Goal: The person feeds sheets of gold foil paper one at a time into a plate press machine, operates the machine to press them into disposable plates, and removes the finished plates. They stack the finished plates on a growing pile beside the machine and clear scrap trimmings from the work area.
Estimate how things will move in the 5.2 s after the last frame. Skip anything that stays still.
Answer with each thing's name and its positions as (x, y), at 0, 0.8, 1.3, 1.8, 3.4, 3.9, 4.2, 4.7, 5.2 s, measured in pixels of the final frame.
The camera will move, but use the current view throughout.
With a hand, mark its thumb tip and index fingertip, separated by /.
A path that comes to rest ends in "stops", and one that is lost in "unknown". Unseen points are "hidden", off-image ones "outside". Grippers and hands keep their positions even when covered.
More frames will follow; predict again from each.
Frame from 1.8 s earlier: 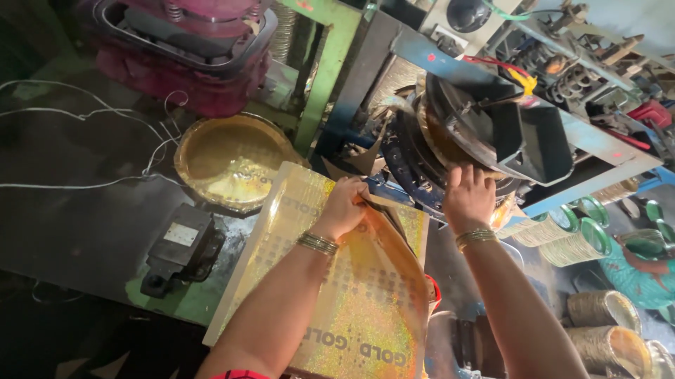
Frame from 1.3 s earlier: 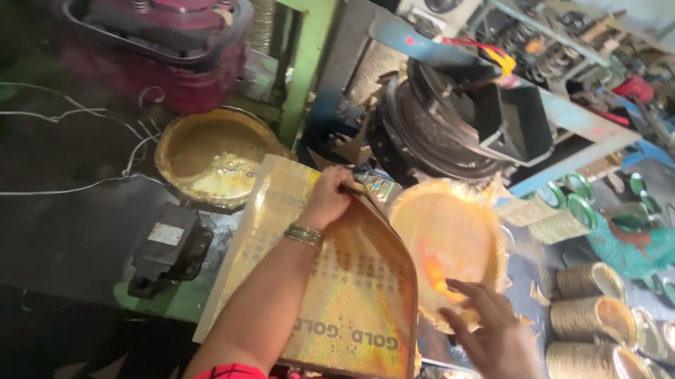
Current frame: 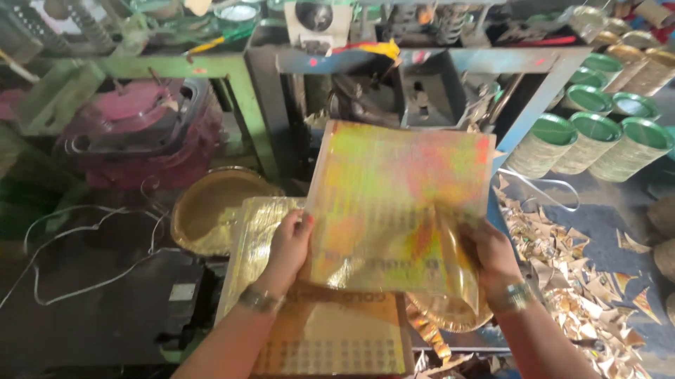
round gold foil plate: (451, 300) (451, 300) (451, 300) (451, 300) outside outside outside stops
gold foil paper sheet: (399, 208) (400, 143) (406, 137) (412, 130) hidden hidden hidden hidden hidden
black control lever: hidden hidden hidden (560, 354) (572, 331) stops
left hand: (311, 217)/(309, 217) (336, 112)/(330, 113) (336, 103)/(331, 106) (289, 107)/(296, 104) (448, 225)/(453, 197) unknown
right hand: (466, 226)/(460, 217) (562, 284)/(559, 268) unknown

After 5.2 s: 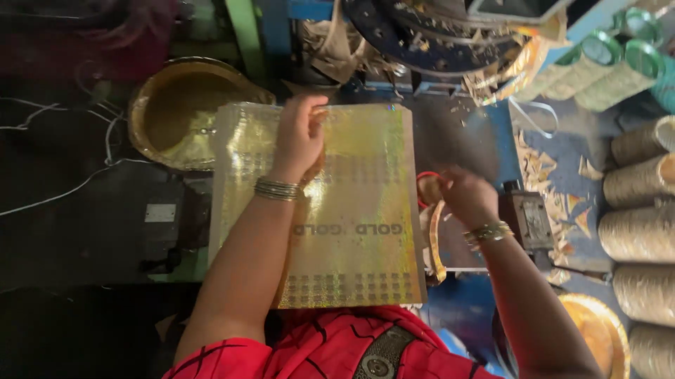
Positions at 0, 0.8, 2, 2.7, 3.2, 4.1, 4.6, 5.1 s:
gold foil paper sheet: (332, 211) (341, 215) (345, 217) (344, 216) (347, 207) (349, 212) (377, 122) (411, 105)
left hand: (316, 121)/(322, 99) (311, 119)/(317, 106) (311, 124)/(312, 126) (309, 123)/(309, 120) (306, 114)/(307, 86) (253, 195)/(256, 188) (249, 216)/(239, 187) (263, 213)/(266, 196)
right hand: (439, 195)/(441, 195) (398, 152)/(392, 137) (386, 159)/(389, 151) (395, 145)/(399, 130) (386, 188)/(383, 157) (427, 192)/(424, 186) (444, 214)/(443, 210) (437, 215)/(440, 197)

